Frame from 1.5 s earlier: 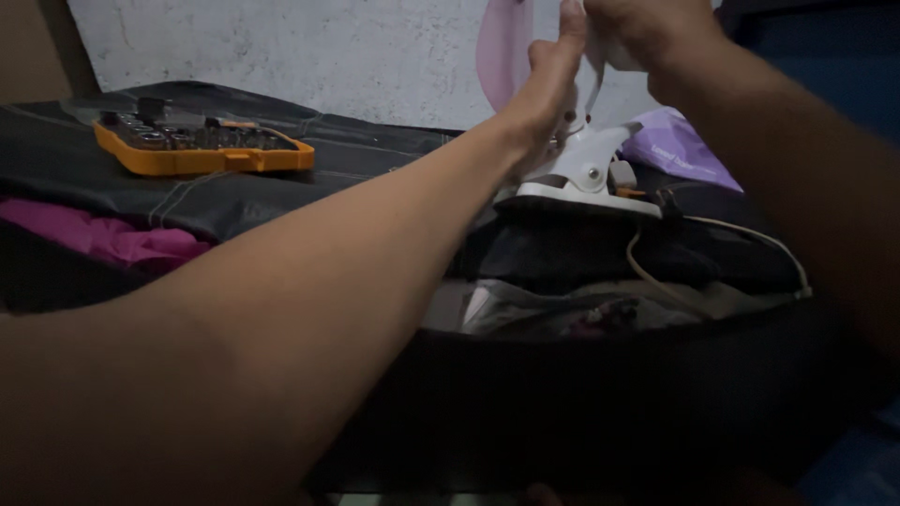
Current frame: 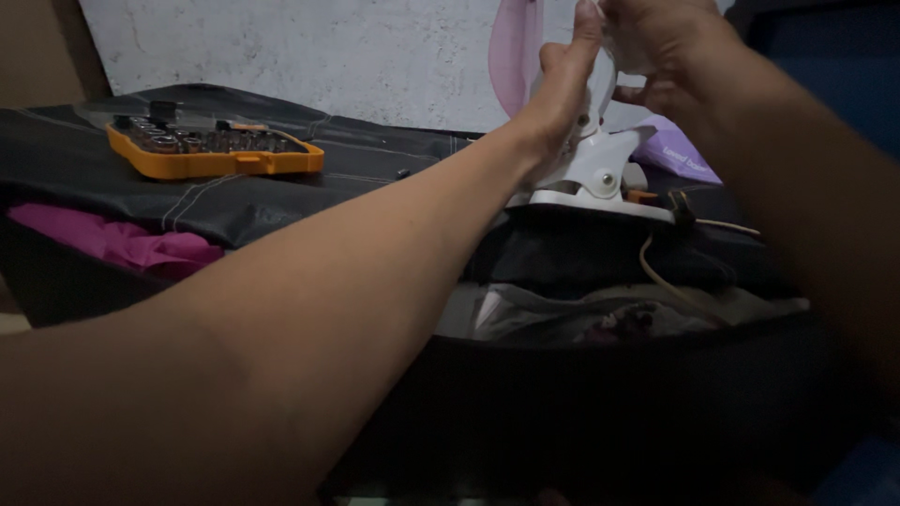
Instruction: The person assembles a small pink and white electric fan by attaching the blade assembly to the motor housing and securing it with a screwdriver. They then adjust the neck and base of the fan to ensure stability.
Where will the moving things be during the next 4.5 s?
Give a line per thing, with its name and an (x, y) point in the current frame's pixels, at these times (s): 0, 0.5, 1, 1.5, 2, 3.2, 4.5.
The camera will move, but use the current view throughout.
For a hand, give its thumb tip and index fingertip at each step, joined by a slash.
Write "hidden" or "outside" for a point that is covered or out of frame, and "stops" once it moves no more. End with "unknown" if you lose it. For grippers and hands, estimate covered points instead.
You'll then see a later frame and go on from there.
pink and white clip fan: (593, 107) (587, 104) (585, 99) (584, 93) (592, 87) (591, 110) (588, 99)
crumpled white wipe: (624, 51) (631, 95) (618, 113) (611, 136) (609, 145) (566, 154) (691, 107)
left hand: (586, 6)/(598, 53) (570, 9)/(596, 55) (554, 3)/(624, 53) (555, 6)/(619, 52) (557, 3)/(618, 59) (624, 55)/(622, 78) (600, 49)/(608, 59)
right hand: (588, 11)/(587, 23) (597, 60)/(599, 61) (600, 98)/(604, 96) (583, 122)/(597, 122) (575, 105)/(589, 119) (572, 179)/(550, 173) (732, 80)/(710, 85)

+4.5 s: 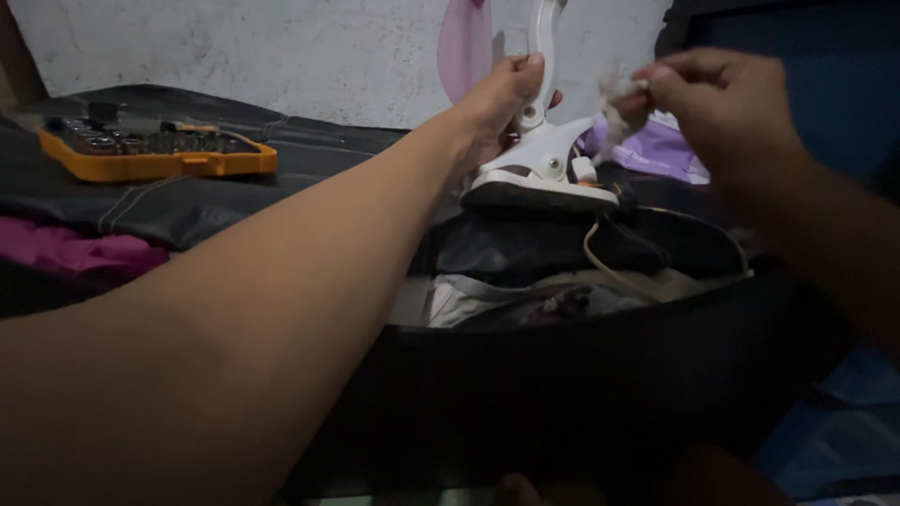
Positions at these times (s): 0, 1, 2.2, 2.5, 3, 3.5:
pink and white clip fan: (533, 101) (543, 102) (450, 57) (449, 47) (494, 65) (459, 74)
crumpled white wipe: (617, 107) (550, 166) (641, 45) (581, 111) (541, 146) (506, 176)
left hand: (541, 54)/(549, 64) (549, 53)/(544, 59) (421, 11)/outside outside outside/(518, 17) outside/(476, 40)
right hand: (649, 83)/(633, 88) (577, 194)/(563, 185) (662, 32)/(648, 3) (555, 80)/(532, 81) (489, 133)/(515, 174) (560, 170)/(544, 190)

